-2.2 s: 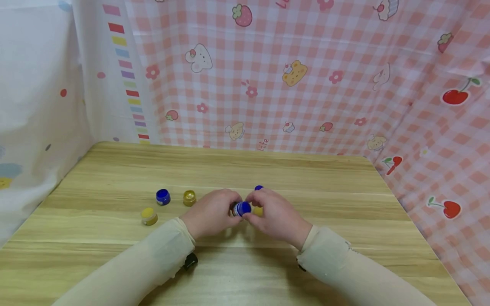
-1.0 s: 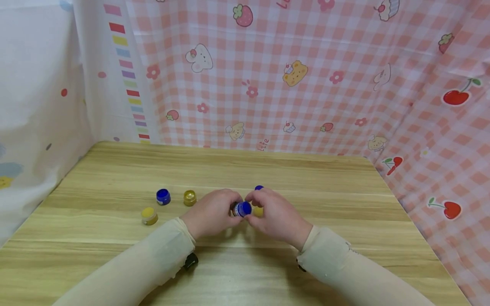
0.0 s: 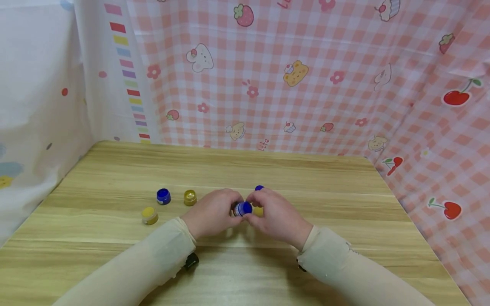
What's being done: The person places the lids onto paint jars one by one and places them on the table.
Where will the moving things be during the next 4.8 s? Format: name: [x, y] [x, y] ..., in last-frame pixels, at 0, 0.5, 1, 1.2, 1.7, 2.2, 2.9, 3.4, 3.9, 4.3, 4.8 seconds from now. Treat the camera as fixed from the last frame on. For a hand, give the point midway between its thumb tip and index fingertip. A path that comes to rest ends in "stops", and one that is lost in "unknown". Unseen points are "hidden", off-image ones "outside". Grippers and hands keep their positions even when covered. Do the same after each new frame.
blue paint jar: [239, 209] [239, 209] [239, 209] [239, 209] [239, 209] [238, 209] [238, 209] [237, 211] [228, 209] [201, 206] [188, 210]
blue jar lid: [247, 208] [246, 209] [245, 208] [246, 208] [245, 208] [246, 208] [245, 208] [244, 210] [235, 208] [207, 203] [190, 207]
left hand: [242, 212] [242, 211] [242, 212] [242, 211] [242, 211] [241, 212] [241, 210] [238, 213] [232, 211] [207, 209] [193, 209]
right hand: [244, 210] [244, 209] [244, 208] [244, 209] [243, 210] [243, 208] [242, 209] [241, 213] [239, 206] [261, 194] [289, 179]

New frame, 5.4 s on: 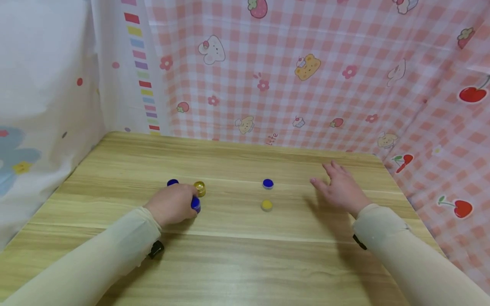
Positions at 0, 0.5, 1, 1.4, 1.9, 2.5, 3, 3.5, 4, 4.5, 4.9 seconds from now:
yellow paint jar: [199, 189] [199, 189] [199, 189] [199, 189] [199, 189] [199, 189] [199, 189] [199, 189] [200, 189] [204, 180] [206, 178]
left hand: [198, 205] [197, 208] [199, 205] [190, 172] [183, 173] [182, 182] [191, 181] [202, 185] [204, 188] [209, 181] [211, 180]

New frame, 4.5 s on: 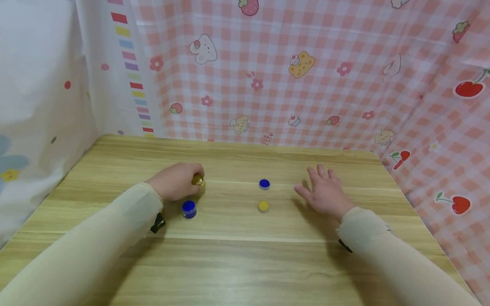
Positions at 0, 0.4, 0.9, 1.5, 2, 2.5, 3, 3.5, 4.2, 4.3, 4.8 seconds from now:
yellow paint jar: [198, 182] [200, 180] [210, 183] [220, 191] [225, 194] [230, 196] [235, 198] [239, 201] [243, 199] stops
yellow jar lid: [263, 206] [263, 206] [263, 206] [263, 205] [263, 206] [260, 199] [253, 196] [249, 198] [252, 197] stops
left hand: [204, 183] [206, 182] [215, 186] [224, 194] [228, 198] [233, 200] [238, 201] [243, 202] [248, 201] stops
right hand: [299, 176] [289, 177] [270, 187] [256, 207] [258, 208] [253, 200] [248, 197] [244, 199] [246, 199] stops

